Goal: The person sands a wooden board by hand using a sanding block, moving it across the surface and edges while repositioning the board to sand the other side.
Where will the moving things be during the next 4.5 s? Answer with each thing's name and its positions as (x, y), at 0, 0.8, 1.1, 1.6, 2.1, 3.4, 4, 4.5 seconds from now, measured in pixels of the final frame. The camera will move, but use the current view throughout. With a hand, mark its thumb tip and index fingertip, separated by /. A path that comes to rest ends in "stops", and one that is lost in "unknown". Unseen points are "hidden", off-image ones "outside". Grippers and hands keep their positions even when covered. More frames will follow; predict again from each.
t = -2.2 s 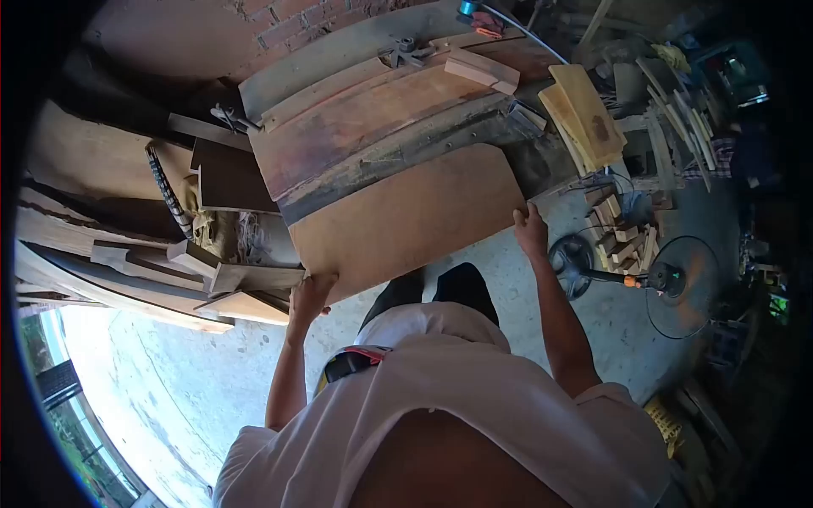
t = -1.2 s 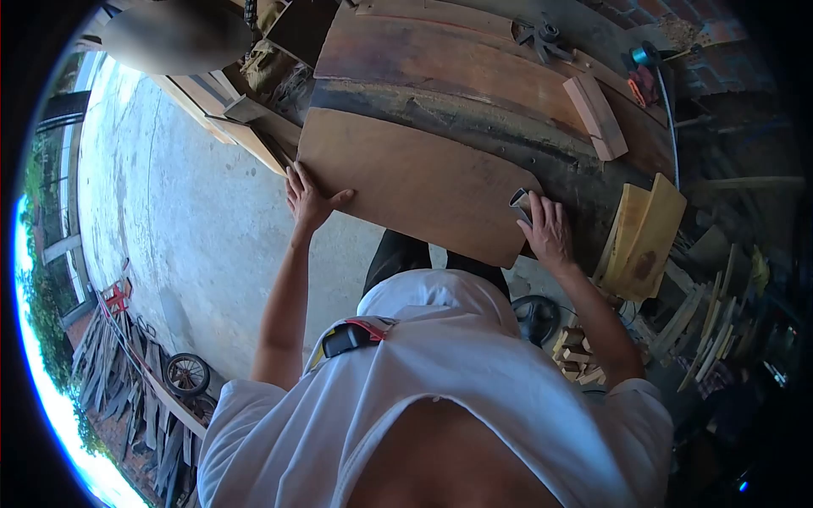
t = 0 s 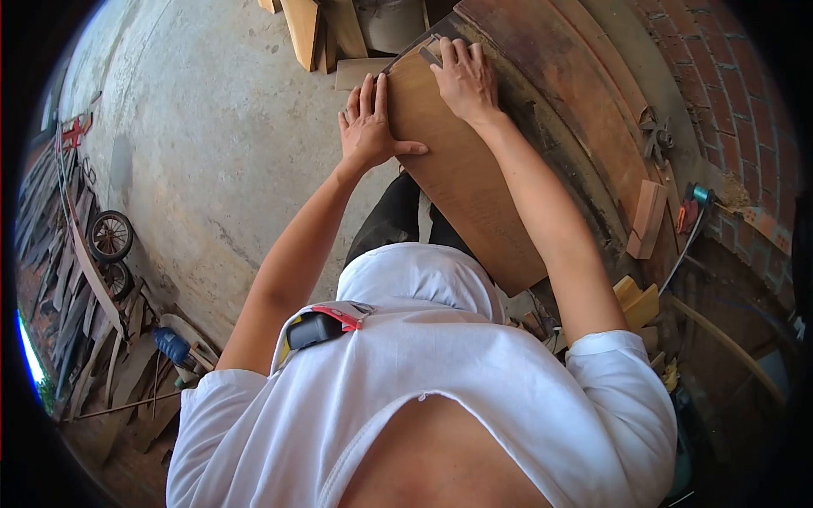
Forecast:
sanding block: (442, 57) (487, 120) (526, 189) (504, 176) (421, 60) (399, 60) (396, 82) (456, 174)
right hand: (434, 66)/(443, 40) (479, 128)/(491, 97) (519, 198)/(532, 171) (500, 185)/(510, 155) (411, 69)/(422, 46) (395, 73)/(402, 45) (392, 92)/(395, 61) (458, 185)/(463, 155)

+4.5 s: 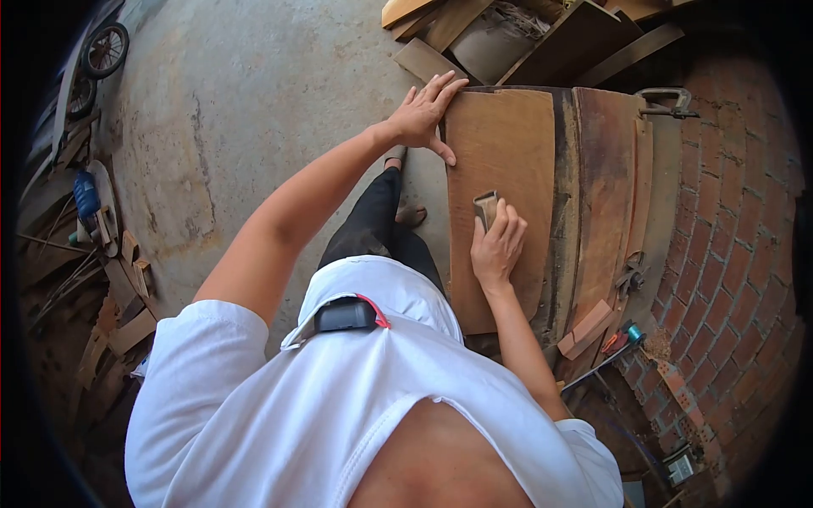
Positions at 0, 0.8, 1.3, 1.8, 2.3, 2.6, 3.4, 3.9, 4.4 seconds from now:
sanding block: (488, 213) (457, 97) (460, 109) (465, 133) (479, 182) (485, 81) (499, 182) (512, 100) (530, 80)
left hand: (453, 167)/(465, 79) (451, 173)/(447, 85) unknown
right hand: (477, 221)/(503, 202) (445, 104)/(468, 81) (449, 115)/(472, 94) (455, 140)/(478, 116) (467, 184)/(491, 160) (471, 84)/(495, 71) (488, 186)/(514, 165) (499, 102)/(526, 88) (519, 79)/(539, 77)

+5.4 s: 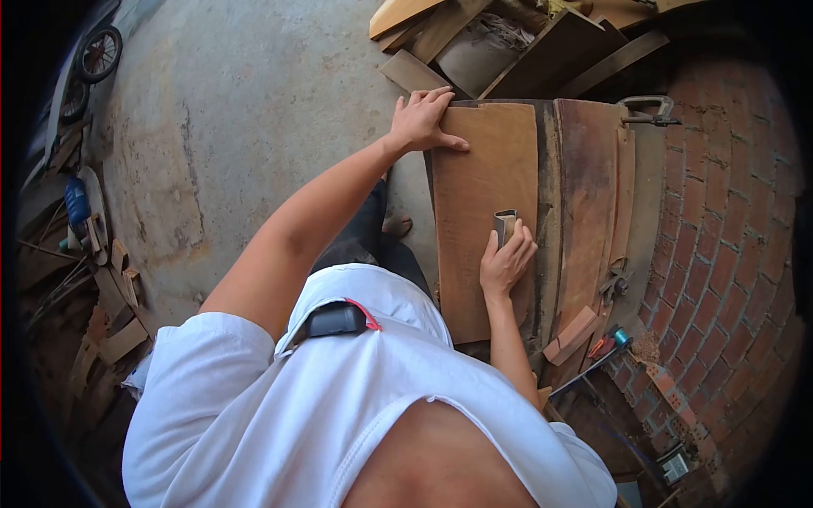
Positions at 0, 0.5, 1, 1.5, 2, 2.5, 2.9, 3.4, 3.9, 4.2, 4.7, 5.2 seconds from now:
sanding block: (506, 231) (490, 210) (451, 167) (440, 133) (446, 162) (461, 285) (481, 161) (477, 118) (471, 171) (466, 181) (458, 121) (484, 94)
left hand: (465, 152)/(448, 93) (480, 139)/(452, 107) (492, 134)/(471, 113) (483, 141)/(480, 114) (487, 138)/(484, 103) (479, 127)/(475, 83) (442, 118)/(416, 94) (440, 121)/(423, 98) (435, 122)/(420, 97) (432, 120)/(420, 97) (433, 120)/(419, 97) (451, 123)/(418, 95)
right hand: (496, 223)/(523, 210) (479, 212)/(506, 196) (438, 176)/(462, 153) (421, 135)/(442, 113) (433, 173)/(458, 148) (453, 280)/(477, 265) (469, 166)/(496, 151) (465, 125)/(491, 108) (463, 179)/(485, 157) (458, 191)/(480, 168) (447, 128)/(466, 104) (471, 100)/(494, 87)

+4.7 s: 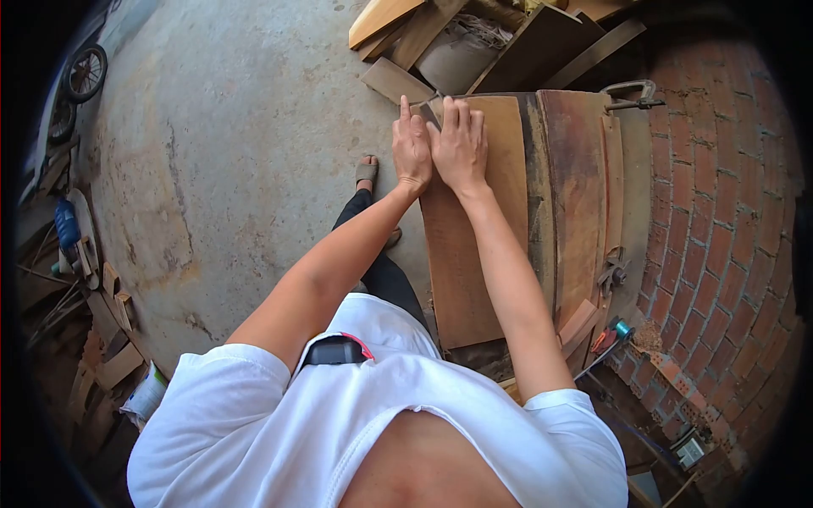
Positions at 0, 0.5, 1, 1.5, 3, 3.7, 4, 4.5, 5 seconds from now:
sanding block: (441, 117) (465, 89) (489, 189) (488, 229) (512, 182) (501, 108) (472, 154) (466, 120) (474, 123)
left hand: (416, 116)/(400, 96) (434, 119)/(399, 95) (451, 131)/(399, 96) (450, 130)/(400, 97) (450, 127)/(401, 94) (450, 129)/(403, 95) (425, 118)/(404, 95) (423, 116)/(404, 94) (431, 119)/(411, 97)
right hand: (431, 125)/(448, 99) (453, 95)/(475, 81) (476, 193)/(502, 173) (478, 228)/(504, 209) (501, 182)/(525, 166) (488, 110)/(510, 99) (461, 161)/(487, 139) (453, 127)/(477, 106) (461, 128)/(486, 114)

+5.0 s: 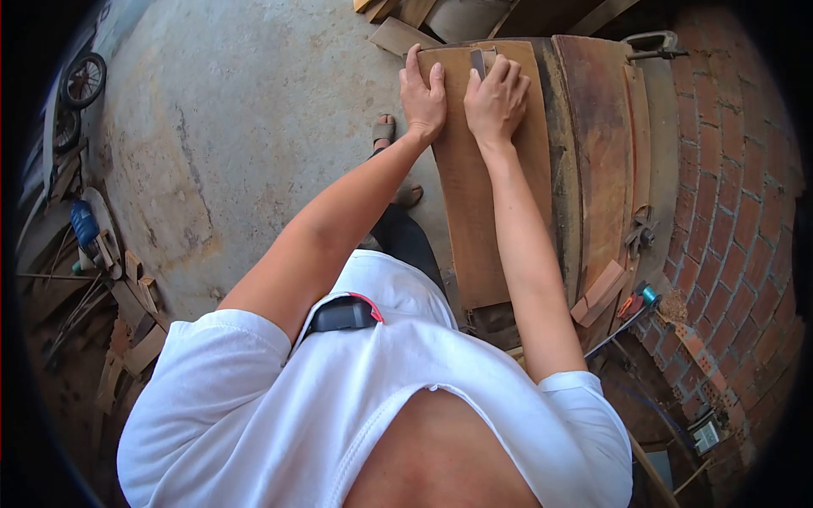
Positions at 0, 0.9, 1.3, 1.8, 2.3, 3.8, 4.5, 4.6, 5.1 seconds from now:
sanding block: (485, 67) (458, 256) (447, 144) (461, 170) (491, 273) (539, 247) (548, 252) (542, 191) (545, 274)
left hand: (439, 66)/(416, 45) (433, 63)/(418, 46) (433, 64)/(418, 50) (431, 64)/(425, 48) (460, 83)/(398, 51) (460, 82)/(403, 50) stops
right hand: (472, 73)/(498, 58) (448, 263)/(473, 247) (434, 154)/(464, 131) (450, 177)/(479, 155) (480, 276)/(505, 262) (527, 250)/(552, 235) (535, 254)/(560, 242) (530, 192)/(556, 177) (533, 276)/(557, 265)

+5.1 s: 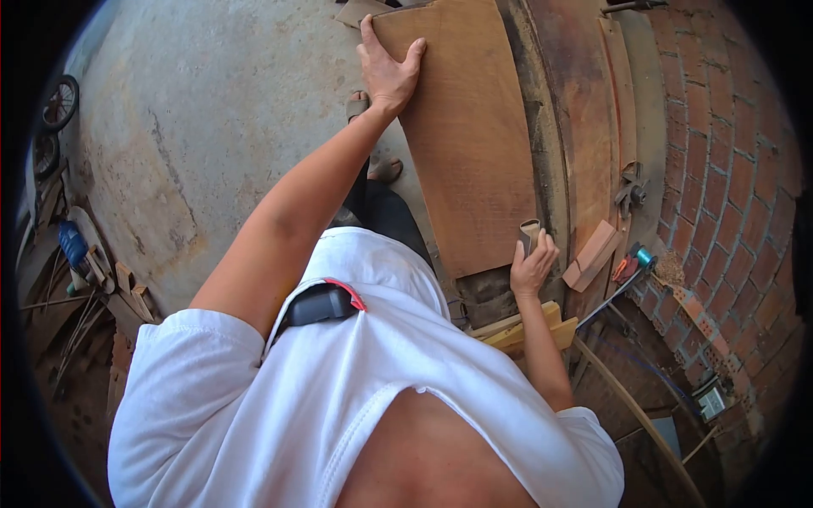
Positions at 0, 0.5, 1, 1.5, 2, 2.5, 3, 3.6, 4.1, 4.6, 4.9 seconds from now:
sanding block: (531, 237) (498, 113) (485, 68) (493, 246) (461, 228) (429, 182) (432, 198) (460, 160) (508, 141) (525, 237) (507, 55)
right hand: (518, 240)/(544, 227) (486, 116)/(511, 93) (470, 73)/(496, 54) (483, 243)/(506, 226) (451, 233)/(476, 215) (419, 192)/(442, 169) (424, 211)/(449, 190) (447, 169)/(475, 149) (496, 141)/(525, 127) (513, 240)/(538, 225) (493, 63)/(518, 45)

